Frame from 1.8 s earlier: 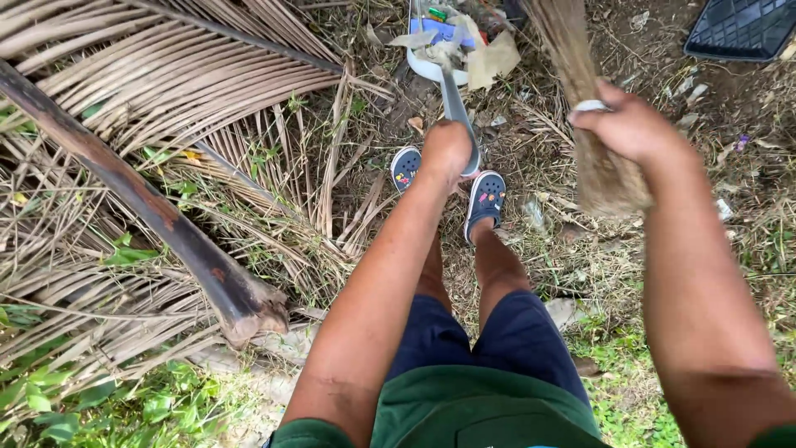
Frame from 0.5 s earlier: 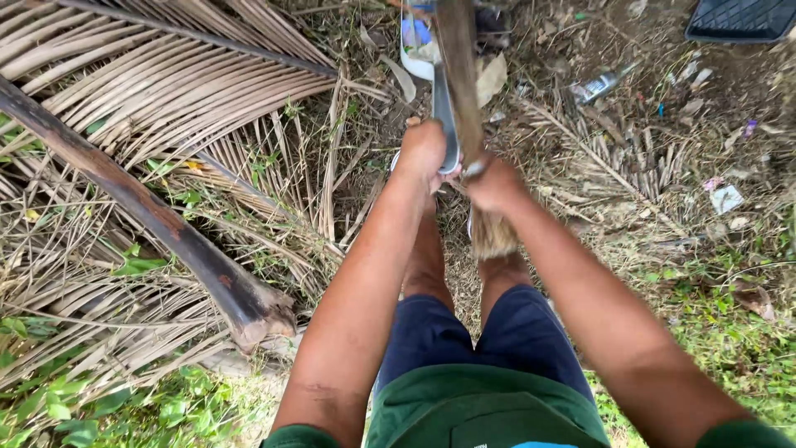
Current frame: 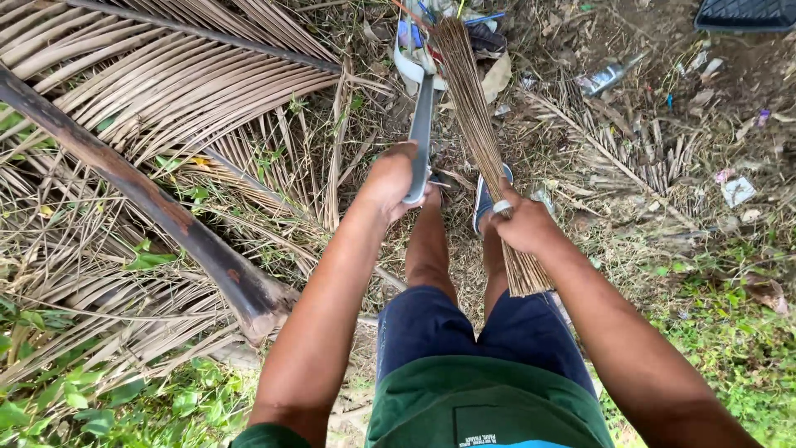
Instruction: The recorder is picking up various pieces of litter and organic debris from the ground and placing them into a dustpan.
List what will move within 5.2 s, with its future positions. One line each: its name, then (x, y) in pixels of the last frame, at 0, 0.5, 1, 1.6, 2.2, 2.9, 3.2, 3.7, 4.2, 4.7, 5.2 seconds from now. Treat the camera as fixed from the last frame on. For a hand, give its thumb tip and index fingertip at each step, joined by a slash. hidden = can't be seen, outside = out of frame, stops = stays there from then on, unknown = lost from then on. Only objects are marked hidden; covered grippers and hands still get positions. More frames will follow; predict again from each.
grey long-handled dustpan: (425, 93) (390, 154) (371, 238) (401, 229) (404, 230) (376, 246) (357, 240) (361, 234) (366, 227) (397, 288) outside
stick broom: (478, 131) (451, 200) (442, 274) (462, 255) (529, 235) (416, 284) (412, 271) (456, 188) (405, 242) (451, 310) outside
thin blue stick: (479, 20) (431, 78) (396, 159) (435, 176) (421, 189) (393, 190) (316, 188) (328, 191) (339, 194) (356, 249) outside
pale grey stick: hidden (384, 50) (351, 141) hidden hidden hidden hidden hidden hidden (366, 239) outside
blue flat wrapper strip: (409, 34) (378, 97) (353, 187) (397, 191) (407, 205) (383, 205) (372, 205) (354, 205) hidden hidden hidden
crumpled beige plastic litter: (419, 60) (412, 71) (385, 161) (408, 194) (427, 221) (401, 191) (384, 192) (375, 207) (393, 220) (415, 235) outside
left hand: (409, 144)/(421, 156) (348, 259)/(357, 246) (342, 363)/(354, 349) (380, 292)/(383, 289) (410, 252)/(417, 257) (345, 287)/(357, 292) (335, 269)/(345, 274) (354, 231)/(367, 235) (353, 268)/(365, 273) (375, 364)/(388, 357) outside
right hand: (492, 219)/(506, 175) (471, 280)/(478, 235) (481, 355)/(477, 307) (486, 321)/(488, 283) (506, 285)/(520, 262) (424, 346)/(434, 308) (427, 335)/(435, 295) (448, 217)/(462, 188) (415, 300)/(426, 266) (468, 386)/(477, 343) outside

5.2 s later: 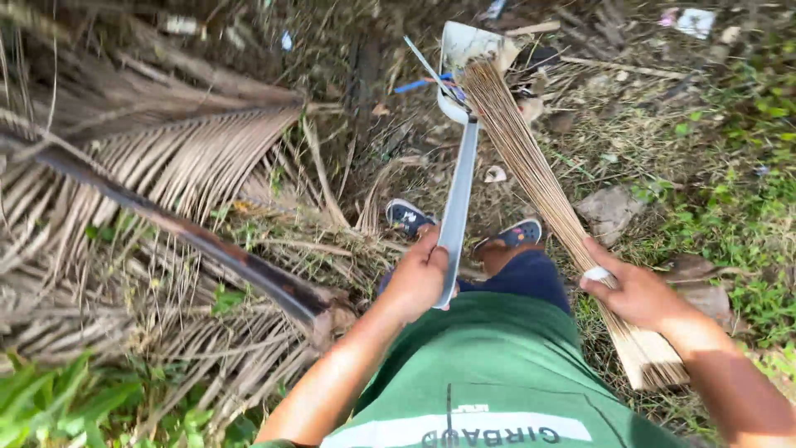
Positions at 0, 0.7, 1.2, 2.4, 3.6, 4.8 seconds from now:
grey long-handled dustpan: (470, 134) outside outside outside outside outside
stick broom: (544, 193) (761, 315) outside outside outside outside
thin blue stick: (420, 85) outside outside outside hidden outside
pale grey stick: (425, 63) outside outside hidden hidden hidden
crumpled beige plastic litter: (485, 47) outside outside hidden hidden hidden
left hand: (445, 246)/(455, 231) (766, 327)/(756, 303) outside outside outside outside
right hand: (583, 284)/(586, 235) (753, 414)/(773, 372) outside outside outside outside

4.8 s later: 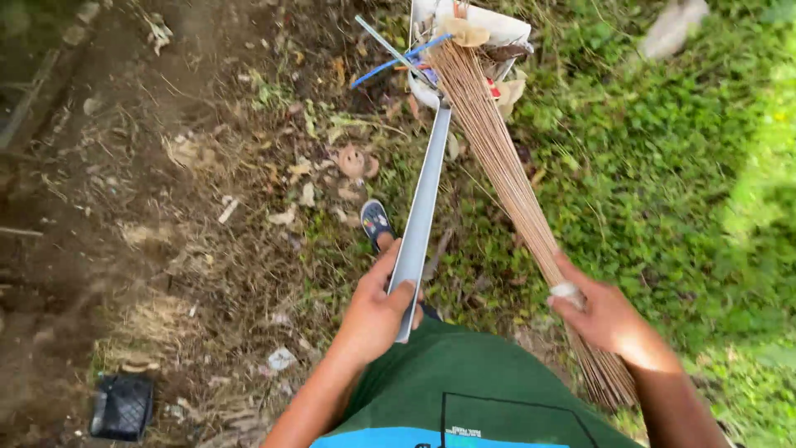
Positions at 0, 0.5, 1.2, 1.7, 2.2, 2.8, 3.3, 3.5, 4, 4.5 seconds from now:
grey long-handled dustpan: (440, 127) outside outside outside outside outside outside outside outside outside
stick broom: (517, 199) outside outside outside outside outside outside outside outside outside
thin blue stick: (398, 61) outside outside outside hidden hidden hidden outside hidden hidden
pale grey stick: (392, 49) outside outside hidden hidden hidden hidden hidden hidden hidden
left hand: (415, 284)/(407, 238) (239, 25)/outside outside outside outside outside outside outside outside outside
right hand: (551, 304)/(560, 253) (422, 65)/(418, 16) outside outside outside outside outside outside outside outside

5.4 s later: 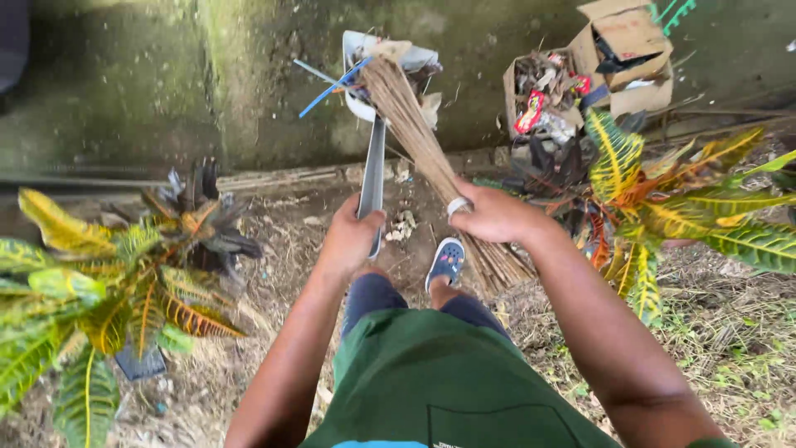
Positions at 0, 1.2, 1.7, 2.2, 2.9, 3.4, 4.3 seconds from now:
grey long-handled dustpan: (378, 131) outside outside outside outside outside outside
stick broom: (427, 156) outside outside outside outside outside outside
thin blue stick: (333, 87) outside outside outside outside outside (485, 7)
pale grey stick: (317, 72) outside hidden hidden hidden hidden hidden
blue flat wrapper strip: hidden hidden (510, 4) (506, 53) stops
crumpled beige plastic litter: (396, 52) outside outside outside stops
left hand: (382, 210)/(380, 204) (360, 3)/outside outside outside outside outside outside
right hand: (454, 219)/(457, 171) (421, 25)/(455, 13) (470, 2)/(489, 6) (455, 15)/(463, 24) outside outside outside/(442, 4)

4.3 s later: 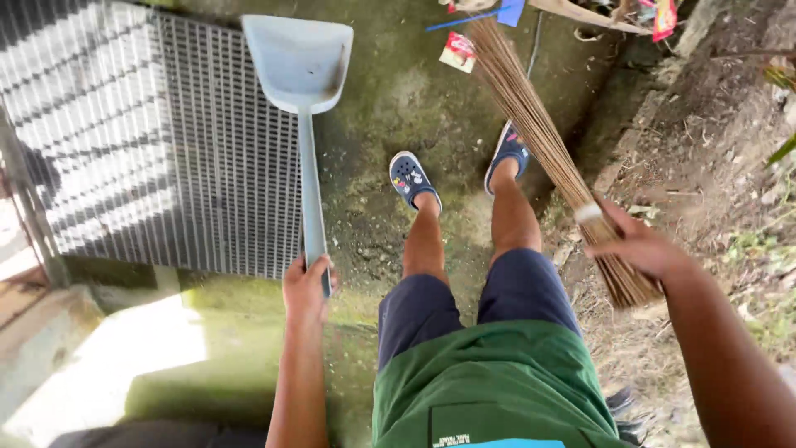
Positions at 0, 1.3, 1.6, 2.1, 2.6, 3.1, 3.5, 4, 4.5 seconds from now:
grey long-handled dustpan: (305, 124) outside outside outside outside outside outside outside outside
stick broom: (545, 143) outside outside outside outside outside outside outside outside
thin blue stick: (463, 21) outside stops
left hand: (325, 258)/(323, 260) (255, 85)/(255, 93) outside/(226, 0) outside outside outside outside outside outside
right hand: (583, 249)/(592, 187) outside (514, 41)/(536, 12) outside outside outside outside outside outside

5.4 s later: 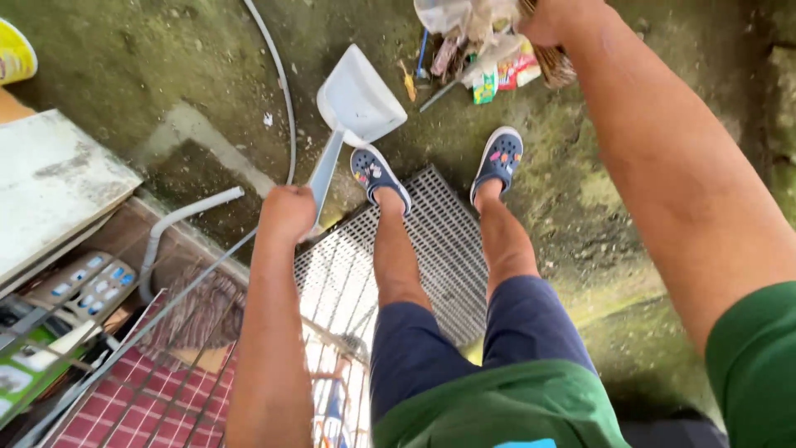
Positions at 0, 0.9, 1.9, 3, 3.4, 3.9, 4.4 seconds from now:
grey long-handled dustpan: (336, 139) (392, 109) (404, 107) outside outside outside outside
stick broom: hidden (699, 118) (444, 154) outside outside outside outside
crumpled beige plastic litter: hidden (529, 38) (423, 48) outside outside outside outside
left hand: (309, 188)/(312, 204) (349, 135)/(352, 160) (368, 133)/(370, 161) outside (788, 36)/(755, 38) outside outside

